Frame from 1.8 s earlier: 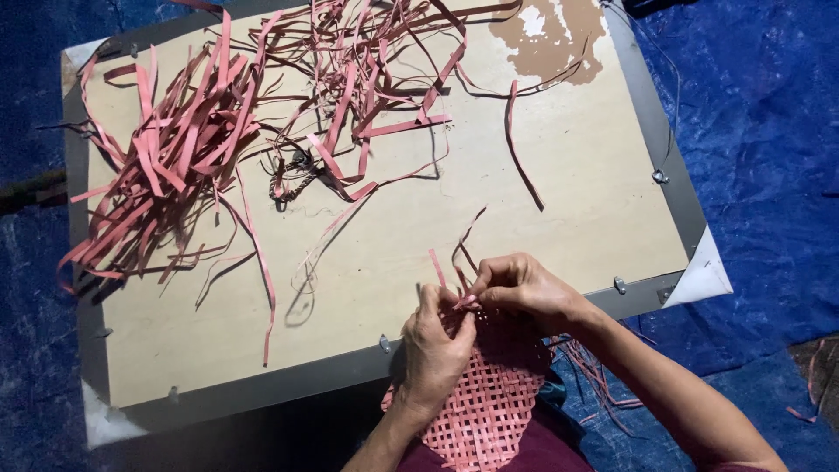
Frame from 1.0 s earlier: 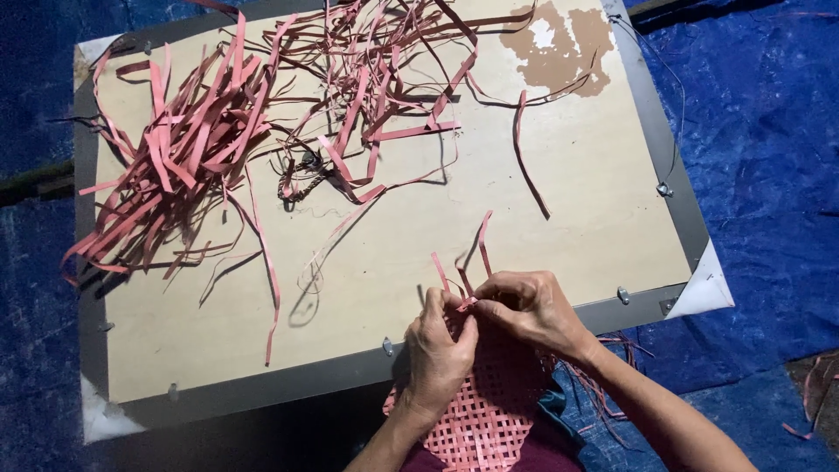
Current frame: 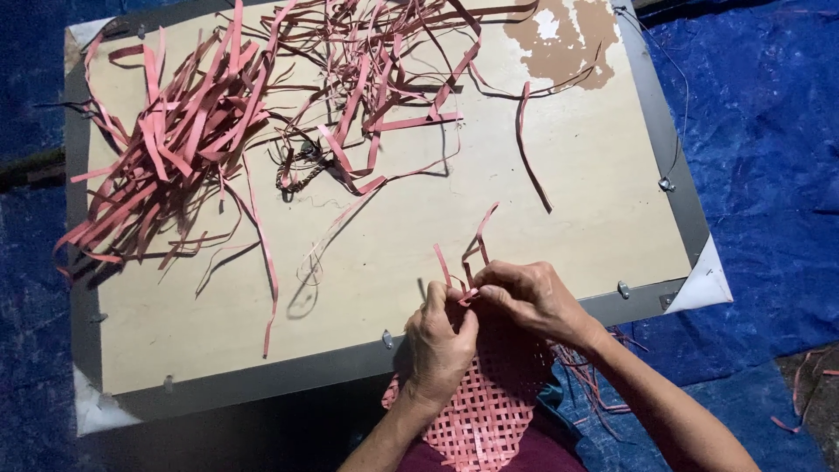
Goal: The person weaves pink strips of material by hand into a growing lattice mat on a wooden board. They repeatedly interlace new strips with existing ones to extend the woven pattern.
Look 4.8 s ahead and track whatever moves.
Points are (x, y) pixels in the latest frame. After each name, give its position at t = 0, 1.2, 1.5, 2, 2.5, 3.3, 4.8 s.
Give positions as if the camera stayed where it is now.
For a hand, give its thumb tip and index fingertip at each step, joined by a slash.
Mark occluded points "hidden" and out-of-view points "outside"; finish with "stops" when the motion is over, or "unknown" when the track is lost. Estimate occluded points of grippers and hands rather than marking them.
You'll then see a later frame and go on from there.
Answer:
right hand: (477, 292)/(472, 292) (474, 286)/(469, 287) (481, 298)/(475, 285) (474, 288)/(469, 290) (479, 304)/(485, 308) (471, 290)/(477, 308) (494, 288)/(485, 302)

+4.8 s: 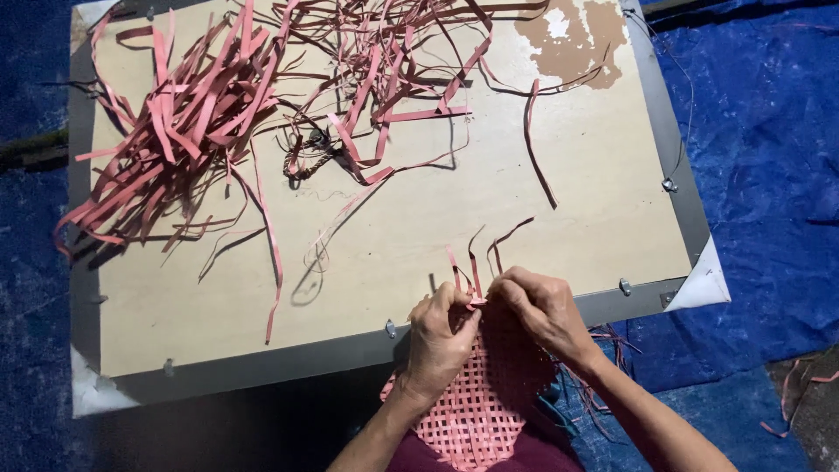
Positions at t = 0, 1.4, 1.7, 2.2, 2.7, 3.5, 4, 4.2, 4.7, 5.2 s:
left hand: (478, 311)/(466, 306) (480, 310)/(479, 328) (476, 307)/(485, 317) (477, 305)/(482, 317) (478, 306)/(482, 320) (483, 312)/(475, 323) (477, 298)/(458, 325) (474, 299)/(469, 329) (477, 299)/(460, 329) (478, 300)/(454, 327)
right hand: (500, 284)/(489, 297) (511, 287)/(495, 296) (484, 292)/(481, 286) (515, 279)/(506, 265) (499, 310)/(493, 285) (493, 304)/(493, 306) (507, 321)/(500, 305) (499, 318)/(496, 308) (502, 327)/(493, 273) (492, 287)/(492, 304)

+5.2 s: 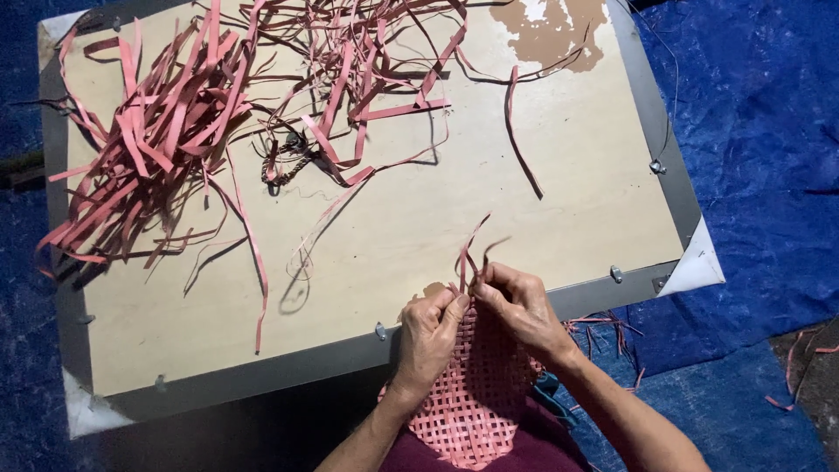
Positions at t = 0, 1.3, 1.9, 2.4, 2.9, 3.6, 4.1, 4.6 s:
left hand: (464, 296)/(441, 325) (466, 295)/(465, 291) (460, 291)/(451, 297) (464, 294)/(462, 292) (463, 293)/(457, 293) (470, 294)/(462, 295) (463, 295)/(457, 306) (467, 292)/(454, 275)
right hand: (475, 284)/(476, 300) (471, 287)/(469, 293) (474, 297)/(466, 268) (476, 275)/(478, 287) (496, 265)/(485, 254) (468, 291)/(473, 290) (473, 299)/(472, 299) (480, 290)/(475, 292)

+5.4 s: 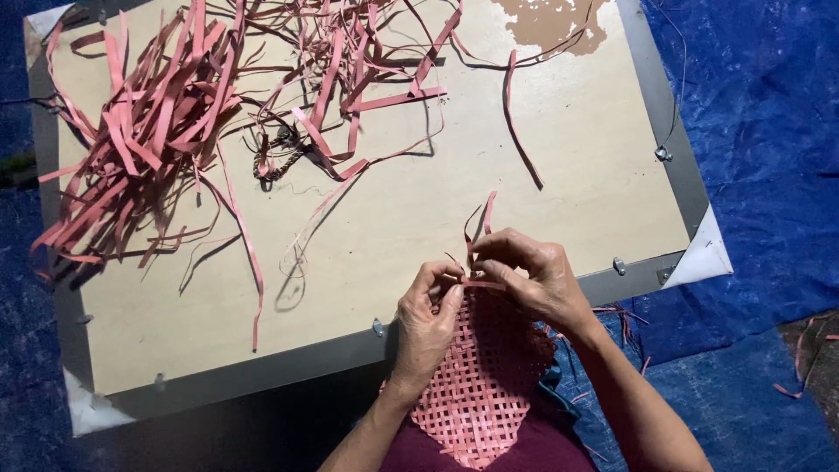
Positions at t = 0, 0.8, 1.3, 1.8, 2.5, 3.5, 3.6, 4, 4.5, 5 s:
left hand: (460, 285)/(464, 274) (460, 287)/(464, 280) (461, 288)/(462, 285) (462, 297)/(460, 293) (462, 298)/(466, 294) (461, 299)/(461, 296) (458, 299)/(463, 295) (476, 305)/(476, 303) (469, 289)/(468, 292) (451, 276)/(451, 268)
right hand: (481, 262)/(468, 246) (482, 291)/(471, 282) (480, 280)/(471, 278) (476, 289)/(473, 282) (485, 294)/(478, 292) (481, 297)/(483, 289) (489, 297)/(483, 286) (486, 287)/(476, 277) (482, 277)/(477, 266) (465, 266)/(458, 257)

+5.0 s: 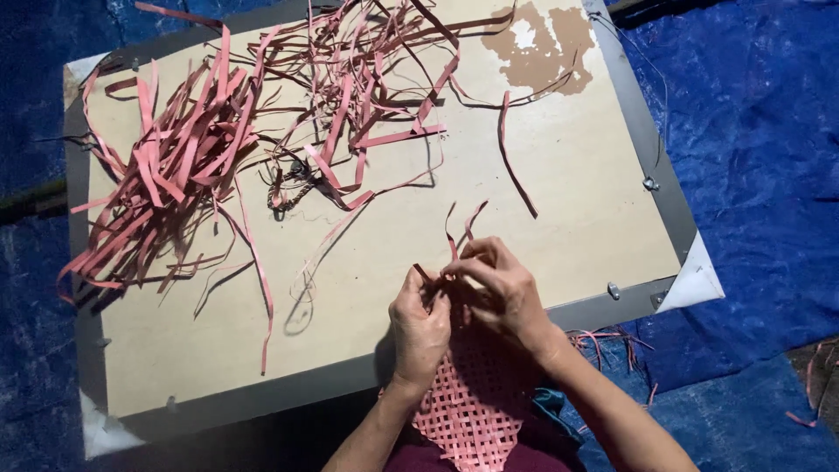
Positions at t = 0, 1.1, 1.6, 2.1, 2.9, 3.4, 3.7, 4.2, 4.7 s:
pink woven lattice mat: (471, 378) (453, 345) (434, 343) (432, 376) (455, 392) stops
left hand: (444, 292)/(444, 284) (437, 279)/(441, 289) (439, 282)/(431, 284) (433, 286)/(425, 311) (435, 306)/(442, 320) (450, 303)/(439, 312) (434, 295)/(429, 313) (434, 292)/(432, 315) (428, 307)/(441, 306)
right hand: (456, 282)/(448, 273) (452, 302)/(443, 300) (446, 309)/(437, 301) (448, 315)/(437, 316) (449, 297)/(461, 302) (450, 299)/(459, 298) (452, 304)/(456, 312) (452, 305)/(460, 317) (450, 298)/(462, 314)

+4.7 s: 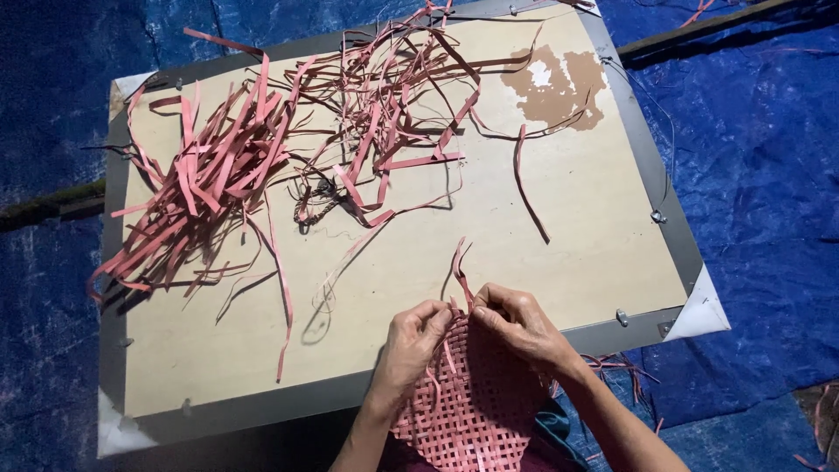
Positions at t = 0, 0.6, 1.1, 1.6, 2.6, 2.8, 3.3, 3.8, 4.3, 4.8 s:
left hand: (450, 314)/(461, 315) (467, 311)/(480, 311) (466, 305)/(467, 313) (468, 299)/(468, 307) (460, 308)/(459, 303) (460, 307)/(458, 303) (460, 303)/(457, 308) (456, 303)/(453, 305) (453, 312)/(451, 308) (462, 311)/(465, 311)
right hand: (472, 306)/(482, 322) (474, 307)/(481, 323) (483, 304)/(492, 319) (484, 303)/(490, 318) (491, 303)/(490, 294) (497, 301)/(489, 304) (480, 308)/(490, 301) (477, 319)/(475, 333) (459, 323)/(491, 345) (465, 324)/(489, 343)

